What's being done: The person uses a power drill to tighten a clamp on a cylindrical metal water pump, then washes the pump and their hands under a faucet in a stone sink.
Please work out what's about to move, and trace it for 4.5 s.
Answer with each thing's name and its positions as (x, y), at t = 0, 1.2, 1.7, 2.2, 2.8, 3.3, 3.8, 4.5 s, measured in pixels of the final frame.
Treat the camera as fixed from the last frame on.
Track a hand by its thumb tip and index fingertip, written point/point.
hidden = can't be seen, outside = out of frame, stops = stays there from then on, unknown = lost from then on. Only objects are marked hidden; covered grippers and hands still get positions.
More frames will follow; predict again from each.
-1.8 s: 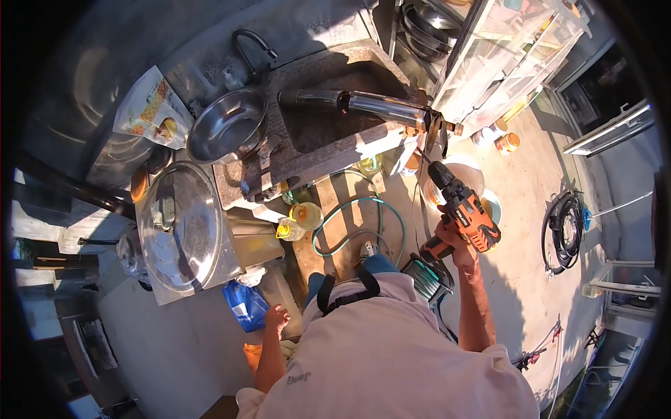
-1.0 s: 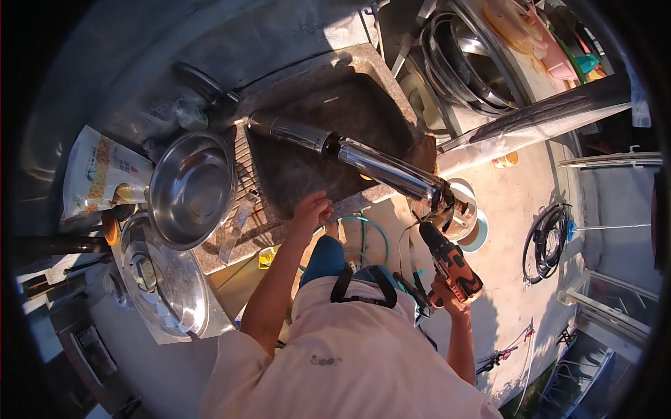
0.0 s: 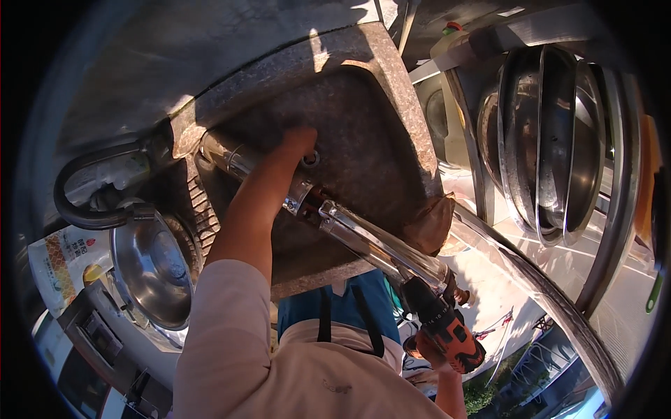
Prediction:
orange and black cordless drill: (445, 329) (434, 255) (390, 230) (388, 238) (388, 234) stops
cylindrical steel water pump: (325, 213) (325, 213) (323, 208) (305, 216) (308, 213) (322, 207) stops
left hand: (309, 158)/(307, 147) (307, 213)/(303, 204) (336, 232)/(319, 207) (338, 254)/(308, 221) (336, 252)/(303, 217) (339, 237)/(313, 210) stops
right hand: (417, 344)/(424, 330) (410, 294)/(415, 267) (390, 274)/(388, 248) (382, 281)/(381, 254) (383, 274)/(386, 255) (389, 269)/(390, 252) (391, 269)/(389, 249) (385, 270)/(390, 258)

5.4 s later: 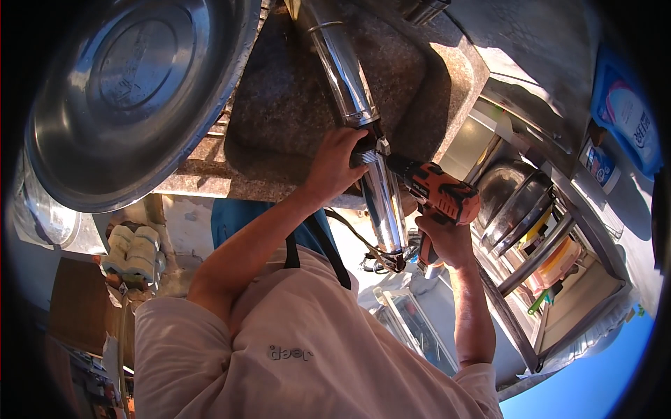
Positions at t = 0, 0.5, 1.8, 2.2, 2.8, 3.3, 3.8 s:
orange and black cordless drill: (440, 193) (438, 182) (435, 186) (442, 175) (441, 181) (442, 179) (442, 187)
right hand: (419, 221)/(423, 208) (419, 213)/(424, 202) (434, 214)/(437, 192) (434, 207)/(432, 183) (420, 209)/(422, 186) (426, 210)/(428, 191) (419, 215)/(421, 198)

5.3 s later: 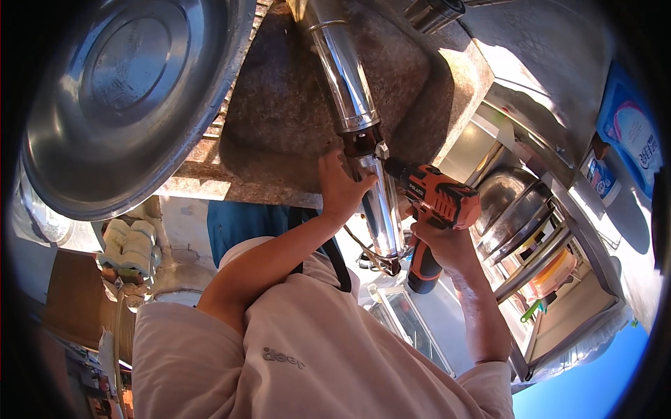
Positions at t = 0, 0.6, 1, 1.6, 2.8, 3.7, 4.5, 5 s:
orange and black cordless drill: (438, 197) (441, 195) (443, 194) (458, 209) (424, 238) (427, 230) (442, 221) (449, 203)
cylindrical steel water pump: (363, 141) (358, 131) (358, 131) (358, 131) (358, 131) (358, 131) (353, 129) (347, 132)
left hand: (372, 173)/(356, 154) (375, 162)/(379, 152) (376, 163)/(378, 154) (373, 161)/(372, 156) (283, 164)/(291, 156) (176, 184)/(172, 178) (352, 114)/(317, 111) (354, 98)/(320, 89)
right hand: (414, 225)/(416, 201) (418, 222)/(418, 200) (419, 224)/(419, 203) (430, 236)/(433, 209) (404, 260)/(405, 239) (409, 250)/(411, 230) (420, 241)/(425, 215) (428, 225)/(429, 204)

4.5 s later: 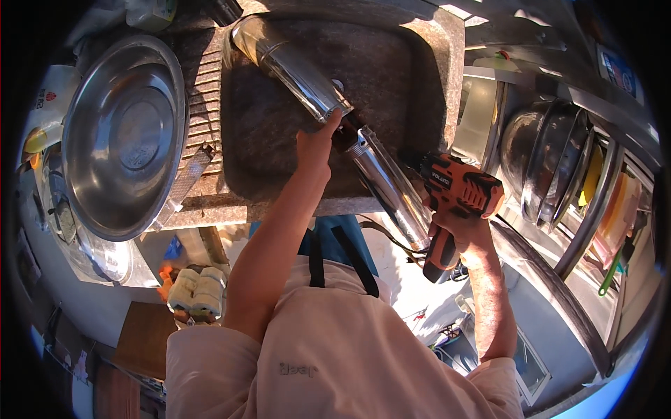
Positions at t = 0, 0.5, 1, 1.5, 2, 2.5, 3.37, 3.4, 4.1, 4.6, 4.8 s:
orange and black cordless drill: (457, 188) (458, 164) (446, 162) (442, 153) (443, 152) (442, 142) (434, 119) stops
left hand: (337, 115)/(314, 126) (334, 101)/(308, 106) (328, 103)/(320, 97) (336, 104)/(322, 100) (338, 104)/(324, 100) (338, 103)/(323, 101) (343, 105)/(326, 100) (343, 104)/(326, 99) (343, 104)/(326, 101) (323, 109)/(288, 97) (368, 144)/(371, 133)
right hand: (436, 218)/(435, 187) (438, 196)/(435, 173) (430, 198)/(424, 174) (427, 193)/(420, 168) (426, 192)/(420, 164) (425, 182)/(418, 161) (428, 161)/(423, 147) (428, 162)/(423, 147) (432, 160)/(428, 148) (434, 159)/(427, 150) (430, 163)/(425, 155)

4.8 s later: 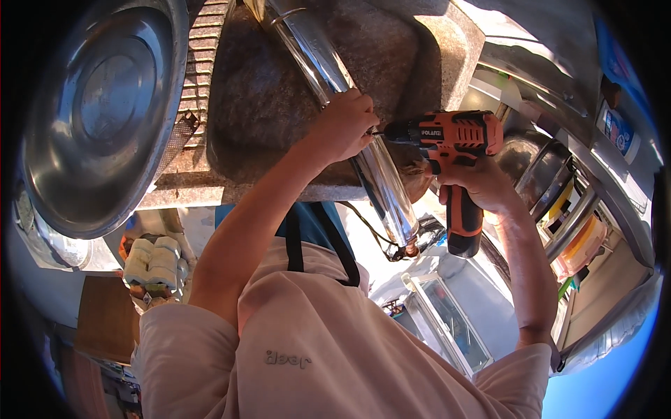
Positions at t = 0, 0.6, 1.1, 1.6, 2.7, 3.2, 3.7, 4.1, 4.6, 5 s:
orange and black cordless drill: (457, 137) (456, 140) (454, 138) (502, 198) (442, 263) (444, 260) (441, 250) (444, 246) (444, 247) (436, 246)
left hand: (368, 136)/(374, 125) (369, 130)/(369, 127) (368, 132)/(369, 123) (374, 128)/(372, 124) (165, 174)/(164, 171) (170, 169)/(164, 167) (167, 179)/(165, 177) (165, 184)/(164, 181) (189, 190)/(184, 180) (348, 160)/(322, 152)
right hand: (440, 176)/(434, 166) (438, 177)/(432, 162) (436, 178)/(430, 164) (472, 227)/(470, 206) (423, 276)/(429, 264) (426, 272)/(431, 258) (420, 262)/(431, 241) (421, 261)/(433, 237) (421, 264)/(431, 245) (414, 261)/(423, 245)

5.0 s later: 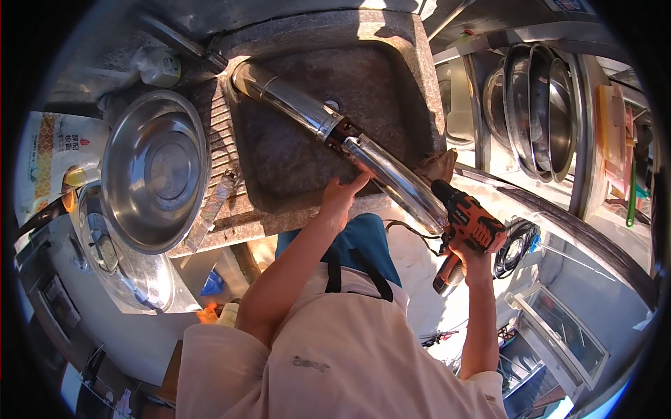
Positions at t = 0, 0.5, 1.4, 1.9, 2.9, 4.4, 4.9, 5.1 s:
orange and black cordless drill: (470, 221) (474, 215) (469, 215) (468, 216) (463, 257) (463, 277) (461, 283) (462, 270)
long metal cable guard strip: (392, 176) (395, 185) (387, 194) (382, 200) (366, 209) (349, 76) (356, 86) (358, 74)
left hand: (363, 175)/(347, 179) (374, 151)/(357, 152) (370, 172)/(368, 176) (368, 178)/(366, 180) (342, 188)/(346, 186) (322, 60)/(323, 60) (355, 70)/(348, 67) (362, 106)/(356, 92)
right hand: (452, 244)/(457, 225) (456, 236)/(460, 213) (454, 238)/(457, 222) (451, 239)/(456, 221) (442, 276)/(446, 256) (441, 295)/(448, 275) (437, 302)/(444, 280) (438, 289)/(445, 267)

